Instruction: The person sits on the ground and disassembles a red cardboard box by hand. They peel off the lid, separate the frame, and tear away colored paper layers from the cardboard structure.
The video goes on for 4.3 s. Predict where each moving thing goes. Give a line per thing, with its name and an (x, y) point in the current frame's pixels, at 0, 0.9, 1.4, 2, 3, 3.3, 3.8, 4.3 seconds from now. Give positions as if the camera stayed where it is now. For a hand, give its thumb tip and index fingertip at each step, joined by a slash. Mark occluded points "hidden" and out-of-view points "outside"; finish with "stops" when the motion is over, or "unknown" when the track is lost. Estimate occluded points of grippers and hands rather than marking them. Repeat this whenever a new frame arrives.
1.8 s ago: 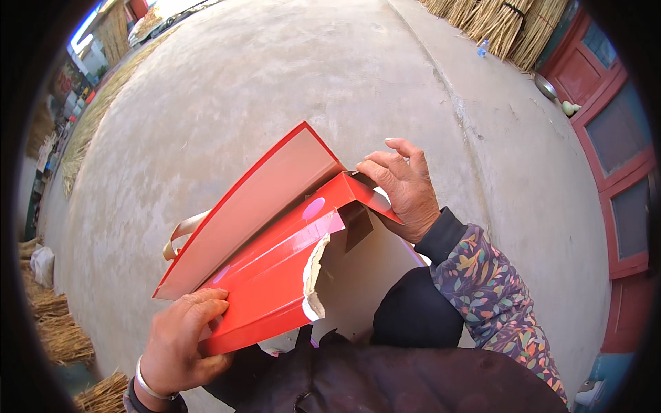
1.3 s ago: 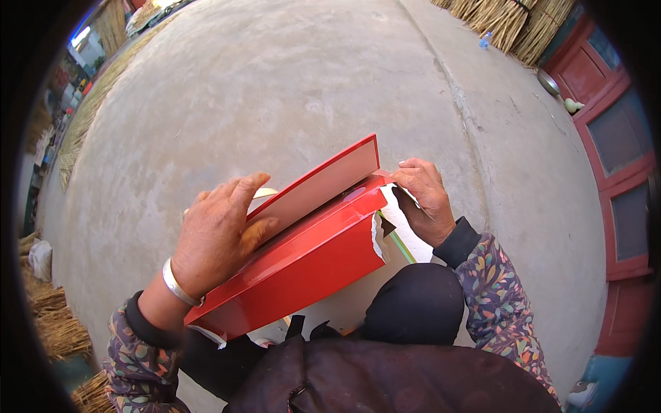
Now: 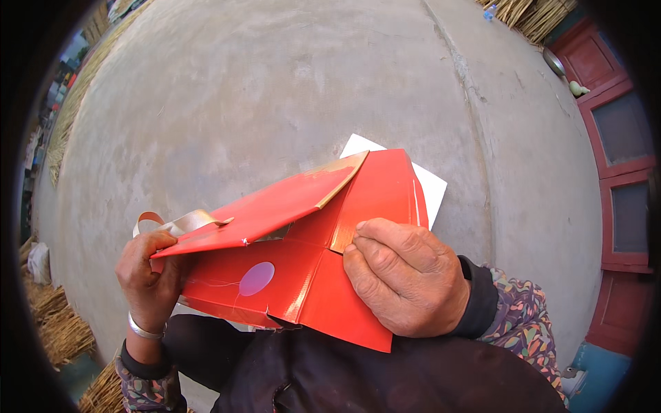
red cardboard inner frame: (325, 253) (363, 271) (257, 328) (205, 321) (193, 313) (198, 312) (181, 259) (170, 275)
hinged box cover with ribbon handles: (263, 212) (334, 220) (227, 259) (183, 271) (172, 262) (175, 265) (161, 244) (155, 245)
left hand: (172, 244)/(167, 245) (278, 254)/(278, 250) (198, 295)/(192, 306) (174, 286)/(155, 297) (164, 269)/(144, 281) (169, 277)/(151, 290) (147, 261)/(143, 262) (149, 261)/(135, 264)
right hand: (371, 276)/(358, 253) (357, 336)/(347, 317) (295, 339)/(237, 289) (239, 333)/(208, 308) (227, 329)/(209, 308) (237, 333)/(187, 285) (173, 321)/(162, 314) (162, 338)/(166, 334)

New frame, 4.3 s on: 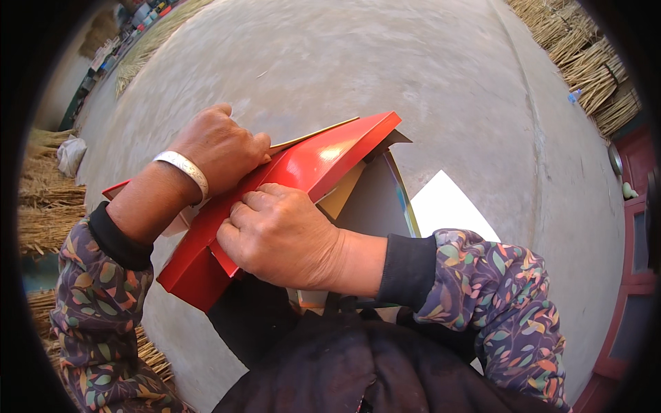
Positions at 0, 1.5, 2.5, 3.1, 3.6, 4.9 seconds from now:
red cardboard inner frame: (289, 181) (255, 153) (241, 169) (274, 172) (282, 192) (307, 218)
hinged box cover with ribbon handles: (279, 148) (176, 120) (157, 144) (264, 121) (196, 157) (179, 146)
left hand: (260, 161)/(242, 155) (268, 109)/(237, 109) (245, 116)/(215, 129) (264, 120)/(244, 121) (262, 195)/(245, 150) (329, 175)/(337, 163)
right hand: (239, 241)/(249, 238) (222, 205)/(238, 205) (279, 107)/(293, 90) (266, 130)/(288, 131) (244, 145)/(268, 137) (170, 144)/(198, 131)

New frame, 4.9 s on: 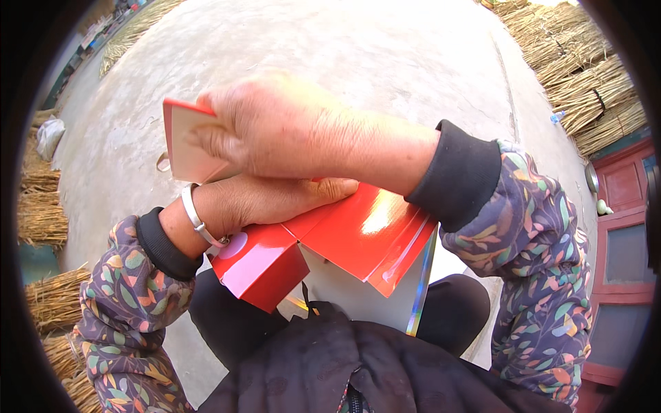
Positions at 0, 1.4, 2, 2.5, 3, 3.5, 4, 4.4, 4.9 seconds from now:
red cardboard inner frame: (325, 227) (355, 234) (369, 232) (375, 213) (385, 213) (404, 190) (425, 189) (419, 189) (431, 178)
hinged box cover with ribbon handles: (207, 145) (334, 103) (339, 104) (346, 93) (365, 105) (381, 96) (475, 136) (449, 127) (445, 117)
left hand: (353, 188)/(352, 177) (373, 224)/(374, 214) (390, 221)/(385, 218) (255, 153)/(246, 151) (260, 163)/(256, 163) (283, 142)/(280, 144) (364, 136)/(353, 139) (369, 144)/(357, 142) (385, 156)/(371, 156)
right hand: (200, 142)/(224, 132) outside/(335, 6) (382, 83)/(378, 78) (413, 90)/(405, 81) (436, 102)/(431, 91) (460, 69)/(473, 51) (398, 133)/(376, 111) (379, 123)/(360, 100) (383, 129)/(369, 95)

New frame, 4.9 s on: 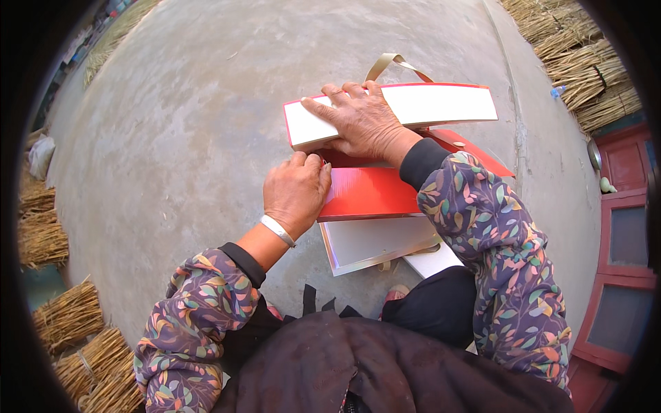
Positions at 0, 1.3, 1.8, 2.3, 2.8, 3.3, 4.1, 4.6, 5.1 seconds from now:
red cardboard inner frame: (382, 186) (373, 191) (369, 179) (404, 155) (367, 179) (400, 142) (382, 117) (390, 120) (399, 117)
hinged box cover with ribbon handles: (398, 114) (388, 105) (379, 91) (373, 92) (375, 92) (382, 86) (346, 81) (347, 81) (354, 69)
left hand: (327, 167)/(314, 168) (304, 163)/(317, 166) (304, 163)/(317, 167) (303, 155)/(318, 160) (302, 160)/(321, 162) (312, 141)/(309, 156) (315, 108)/(296, 87) (313, 113)/(294, 74) (337, 93)/(303, 64)
right hand: (329, 136)/(306, 101) (310, 138)/(290, 106) (312, 128)/(284, 95) (291, 131)/(277, 106) (306, 130)/(294, 103) (309, 130)/(297, 99) (316, 159)/(320, 113) (326, 158)/(331, 129) (324, 157)/(322, 136)

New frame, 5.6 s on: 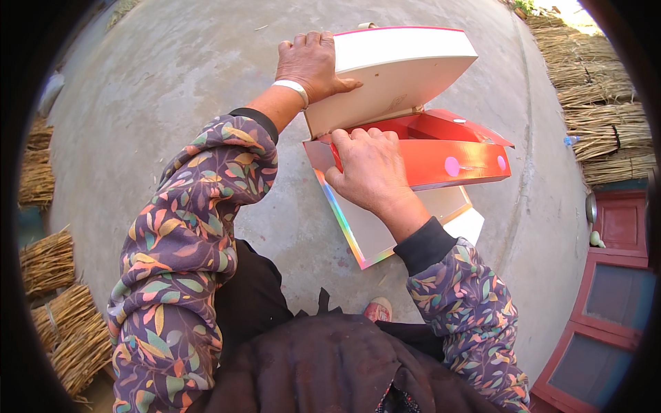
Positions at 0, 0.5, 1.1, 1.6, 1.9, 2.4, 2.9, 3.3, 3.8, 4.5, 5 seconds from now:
red cardboard inner frame: (423, 153) (425, 151) (429, 159) (428, 176) (426, 183) (434, 160) (404, 172) (376, 160) (417, 131) (461, 88) (419, 95)
hinged box cover with ribbon handles: (387, 77) (392, 76) (392, 72) (397, 79) (400, 81) (397, 65) (430, 98) stops
left hand: (353, 84)/(325, 36) (358, 90)/(368, 54) (358, 96)/(379, 68) (360, 98)/(381, 74) (365, 100)/(382, 77) (362, 100)/(379, 72) (318, 62)/(323, 36) (304, 106)/(298, 115) (310, 90)/(315, 110) (379, 44)/(340, 14) (331, 50)/(326, 15)
right hand: (339, 167)/(339, 145) (335, 159)/(337, 140) (336, 165)/(338, 142) (334, 177)/(340, 150) (336, 187)/(342, 153) (339, 169)/(340, 136) (312, 272)/(304, 251) (352, 248)/(333, 214) (433, 176)/(412, 129) (538, 86)/(534, 68) (477, 72)/(464, 65)

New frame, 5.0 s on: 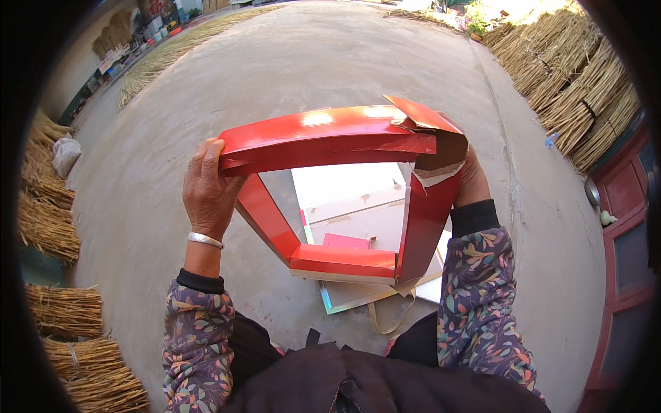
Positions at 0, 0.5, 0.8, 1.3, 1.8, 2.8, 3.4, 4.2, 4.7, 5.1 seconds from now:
red cardboard inner frame: (346, 196) (334, 222) (329, 210) (315, 149) (297, 109) (92, 156) (104, 171) (112, 220) (129, 228) (134, 230)
left hand: (247, 166)/(222, 139) (254, 183)/(231, 169) (247, 175)/(224, 172) (205, 160)/(192, 171) (169, 161)/(169, 173) (194, 153)/(223, 145) (221, 148)/(244, 148) (248, 159)/(249, 144) (255, 157)/(257, 145) (242, 147)/(254, 144)
right hand: (426, 127)/(411, 119) (459, 95)/(445, 99) (388, 184)/(353, 177) outside (463, 368)/(310, 382) (241, 135)/(274, 105) (243, 150)/(260, 121) (243, 133)/(265, 109) (251, 127)/(271, 110) (251, 125)/(268, 115)

